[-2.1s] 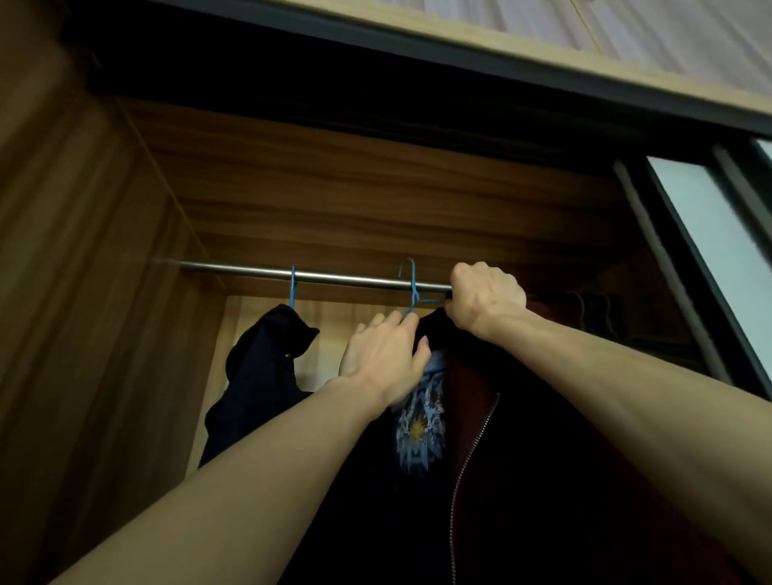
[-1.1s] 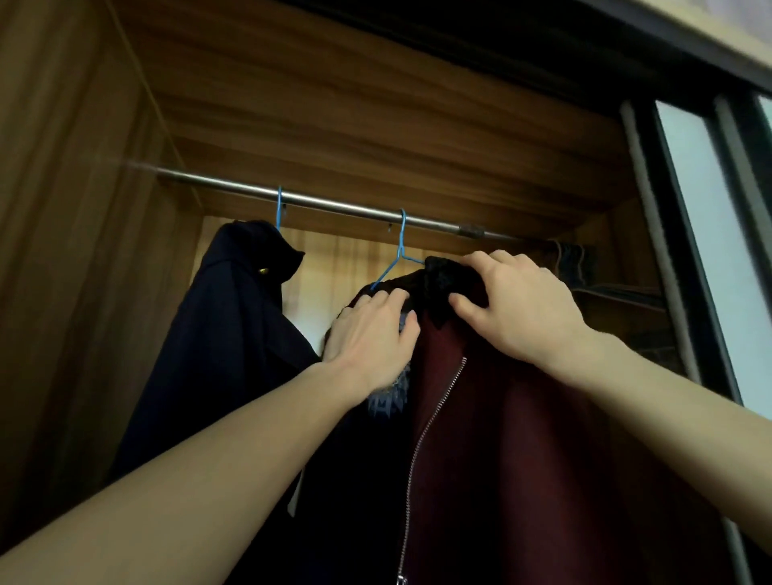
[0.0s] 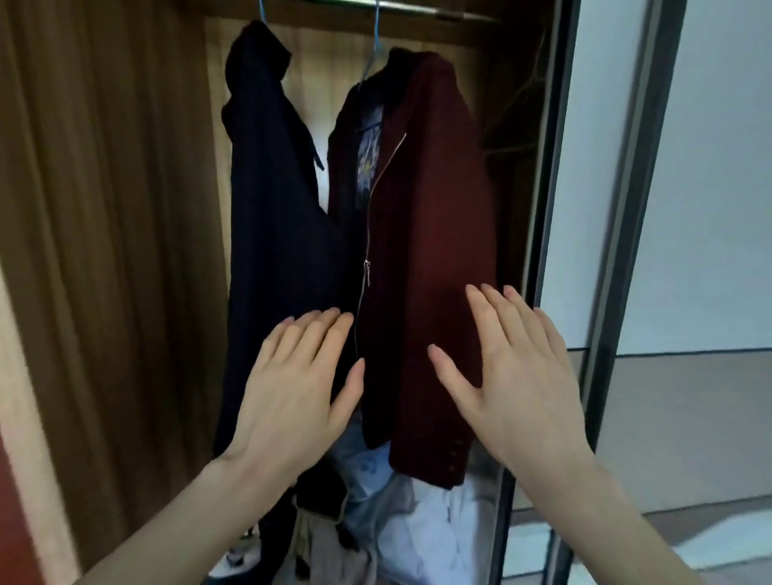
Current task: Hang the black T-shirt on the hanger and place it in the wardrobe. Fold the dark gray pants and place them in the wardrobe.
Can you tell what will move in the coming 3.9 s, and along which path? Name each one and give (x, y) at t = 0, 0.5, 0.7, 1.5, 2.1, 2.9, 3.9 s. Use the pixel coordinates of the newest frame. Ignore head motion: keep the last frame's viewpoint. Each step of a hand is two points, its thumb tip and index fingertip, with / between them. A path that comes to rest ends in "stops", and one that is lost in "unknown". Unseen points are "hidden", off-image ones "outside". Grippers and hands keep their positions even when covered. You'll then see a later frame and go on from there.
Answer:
left hand: (356, 361)/(344, 319) (427, 511)/(417, 450) (488, 545)/(481, 481) unknown
right hand: (440, 346)/(479, 293) (511, 542)/(551, 475) outside/(658, 566) unknown

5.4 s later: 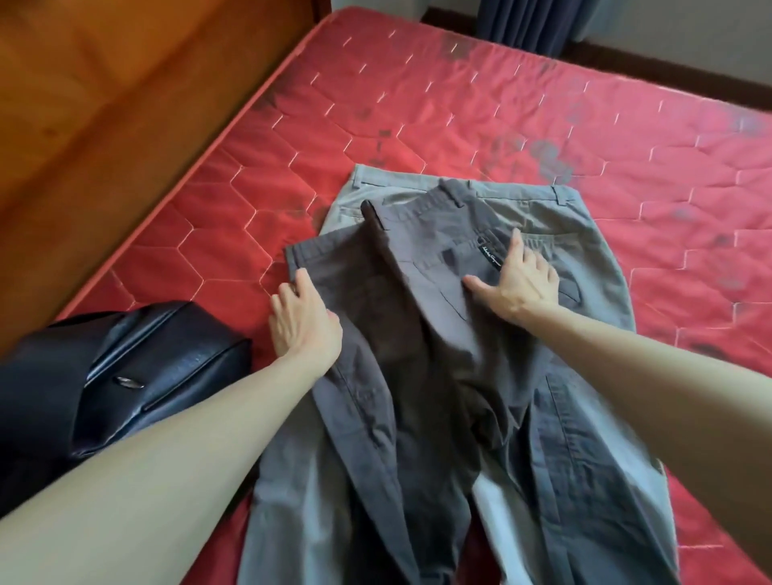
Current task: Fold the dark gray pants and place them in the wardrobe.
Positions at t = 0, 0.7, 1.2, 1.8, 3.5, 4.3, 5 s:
dark gray pants: (440, 350) (468, 346) hidden hidden hidden hidden hidden
left hand: (326, 311)/(302, 274) (332, 265)/(312, 298) unknown
right hand: (466, 276)/(521, 232) (564, 330)/(582, 355) unknown

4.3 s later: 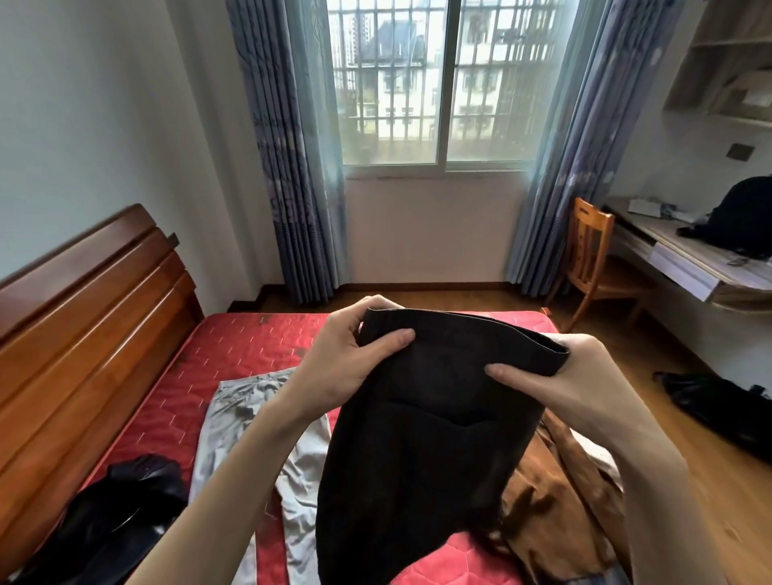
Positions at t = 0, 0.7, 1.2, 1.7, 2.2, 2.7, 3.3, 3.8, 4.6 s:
dark gray pants: (422, 440) (401, 411) (373, 301) (383, 257) (394, 427) (398, 514) (400, 525) stops
left hand: (410, 334)/(409, 325) (377, 325)/(379, 307) (349, 183)/(355, 171) (351, 220)/(356, 212) (371, 534)/(387, 498) outside outside outside outside
right hand: (493, 373)/(489, 347) (443, 321)/(439, 313) (413, 174)/(412, 174) (421, 213)/(428, 209) (445, 520)/(433, 491) outside outside outside outside

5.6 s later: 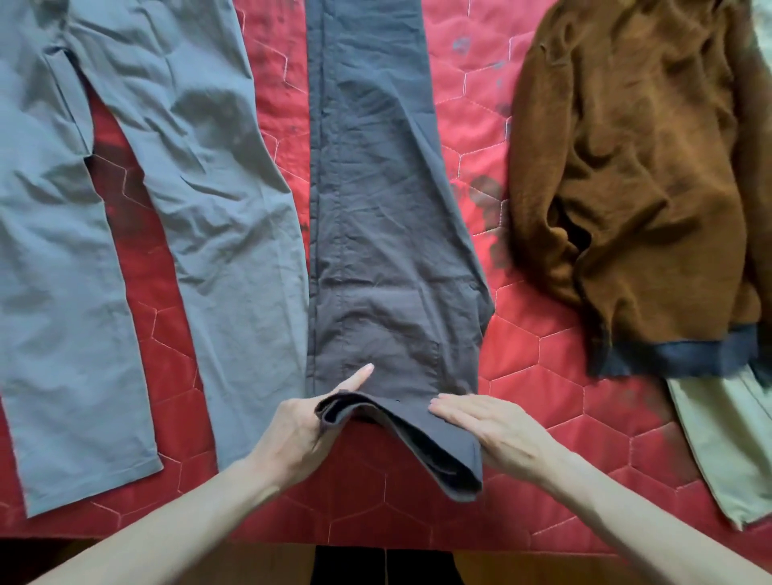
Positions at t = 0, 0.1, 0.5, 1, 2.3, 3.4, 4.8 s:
dark gray pants: (392, 259) (393, 254) (390, 268) (388, 256) (390, 268) (401, 288) (402, 271)
left hand: (355, 407)/(369, 369) (350, 395)/(365, 384) (340, 326)/(329, 363) (376, 350)/(362, 303) (308, 396)/(360, 323) (343, 375)/(342, 383) (359, 331)/(379, 294)
right hand: (457, 422)/(434, 403) (460, 419)/(445, 407) (454, 336)/(455, 345) (427, 338)/(436, 299) (477, 341)/(431, 331) (481, 370)/(474, 347) (459, 319)/(456, 276)

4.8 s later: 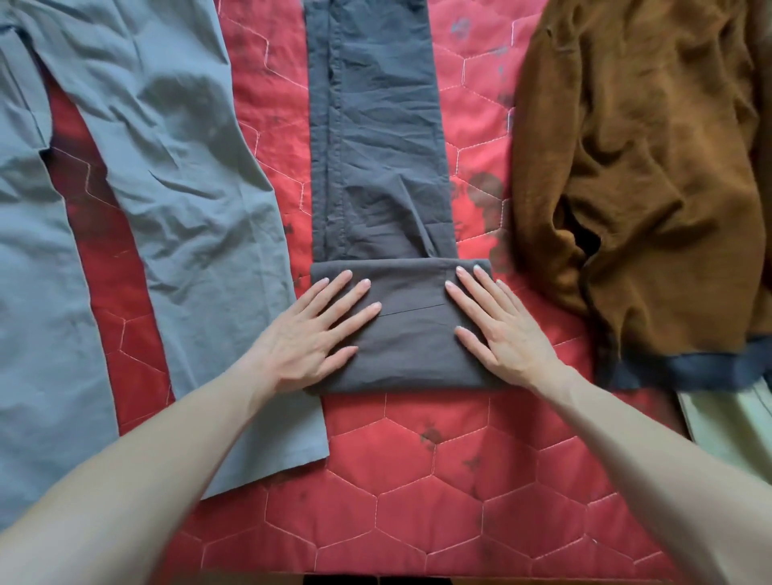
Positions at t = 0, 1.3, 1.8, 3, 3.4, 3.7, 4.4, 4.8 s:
dark gray pants: (396, 277) (385, 299) (376, 247) (379, 240) (373, 242) (367, 238) (369, 240) (373, 242)
left hand: (348, 342)/(370, 301) (304, 343)/(326, 342) (304, 269)/(302, 252) (371, 302)/(362, 247) (372, 305)/(363, 247) (371, 309)/(363, 250) (339, 328)/(361, 287) (319, 342)/(350, 286)
right hand: (457, 329)/(454, 282) (492, 344)/(499, 330) (464, 210)/(465, 236) (414, 235)/(460, 194) (446, 223)/(452, 217) (458, 228)/(450, 224) (433, 251)/(463, 196) (458, 325)/(418, 276)

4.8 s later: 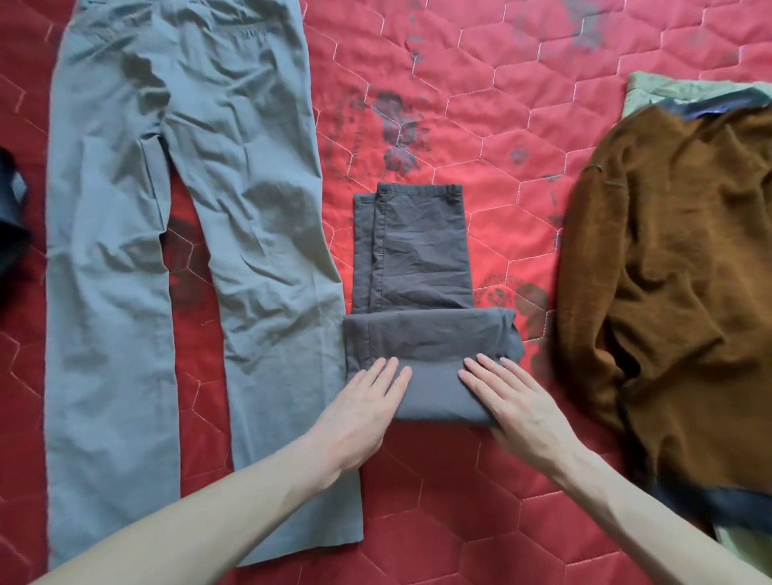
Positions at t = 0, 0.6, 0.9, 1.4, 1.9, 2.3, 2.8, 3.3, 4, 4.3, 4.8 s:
dark gray pants: (425, 338) (427, 324) (425, 301) (426, 283) (417, 294) (420, 325) outside hidden hidden hidden hidden
left hand: (367, 426)/(400, 376) (378, 315)/(362, 308) (381, 284)/(367, 264) (373, 244)/(363, 234) (386, 278)/(375, 276) (384, 299)/(384, 290) unknown
right hand: (496, 427)/(463, 375) (488, 336)/(498, 316) (485, 279)/(490, 278) (495, 262)/(498, 257) (466, 272)/(475, 289) (469, 311)/(461, 302) unknown

